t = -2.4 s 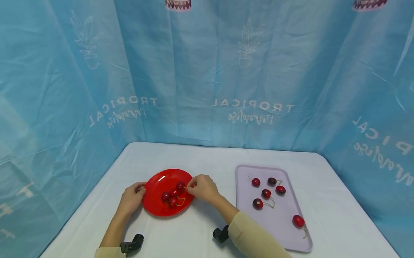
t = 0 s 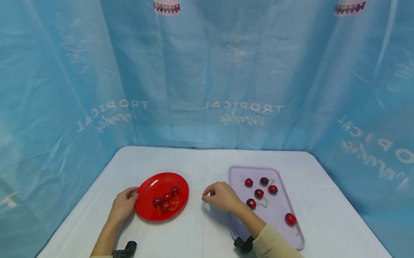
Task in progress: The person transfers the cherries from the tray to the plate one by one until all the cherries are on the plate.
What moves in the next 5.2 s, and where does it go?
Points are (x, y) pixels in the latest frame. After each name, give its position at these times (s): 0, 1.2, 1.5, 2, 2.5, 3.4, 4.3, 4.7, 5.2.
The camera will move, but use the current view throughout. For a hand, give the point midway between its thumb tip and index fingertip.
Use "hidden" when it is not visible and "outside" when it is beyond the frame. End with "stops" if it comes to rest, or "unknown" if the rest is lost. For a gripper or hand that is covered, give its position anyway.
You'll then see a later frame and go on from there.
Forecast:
right hand: (203, 199) (219, 197) (223, 197) (230, 196) (241, 194) (259, 192) (267, 201) (266, 200) (262, 195)

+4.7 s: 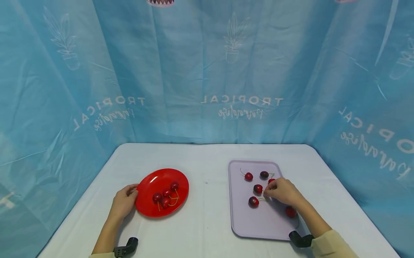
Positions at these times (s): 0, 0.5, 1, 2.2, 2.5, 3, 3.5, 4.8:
pair of red cherries joined at the stems: (256, 196) (251, 194) (247, 186) (220, 181) (215, 180) (208, 177) (198, 175) (176, 174)
right hand: (266, 194) (262, 189) (257, 184) (231, 179) (226, 177) (218, 174) (207, 172) (185, 171)

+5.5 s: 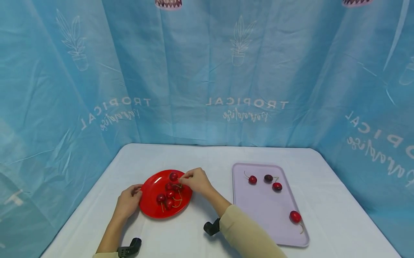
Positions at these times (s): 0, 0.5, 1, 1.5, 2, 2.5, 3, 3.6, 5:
right hand: (181, 181) (178, 185) (184, 184) (190, 182) (195, 181) (200, 182) (209, 180) (220, 177) (247, 172)

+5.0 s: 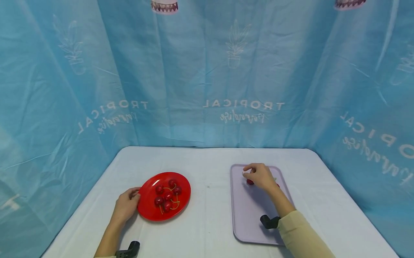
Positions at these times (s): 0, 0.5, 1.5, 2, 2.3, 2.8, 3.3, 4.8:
single red cherry: (250, 181) (250, 181) (239, 176) (229, 176) (224, 177) (212, 180) (203, 179) (176, 194)
right hand: (244, 173) (243, 173) (235, 168) (226, 168) (220, 170) (208, 172) (199, 172) (174, 188)

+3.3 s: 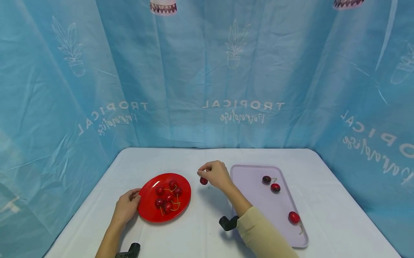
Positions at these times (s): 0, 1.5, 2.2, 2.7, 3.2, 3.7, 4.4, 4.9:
single red cherry: (204, 180) (177, 195) (178, 198) stops
right hand: (199, 172) (175, 189) (190, 187) (199, 186) (208, 181) (216, 181) (229, 180) (239, 178)

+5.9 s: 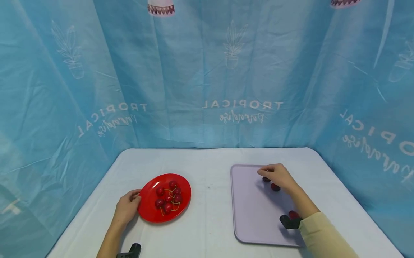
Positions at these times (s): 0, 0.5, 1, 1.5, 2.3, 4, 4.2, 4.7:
pair of red cherries joined at the stems: (271, 183) (271, 183) (271, 183) (271, 183) (271, 183) (278, 189) stops
right hand: (260, 172) (272, 173) (277, 176) (277, 178) (278, 180) (280, 179) (277, 176) (273, 176)

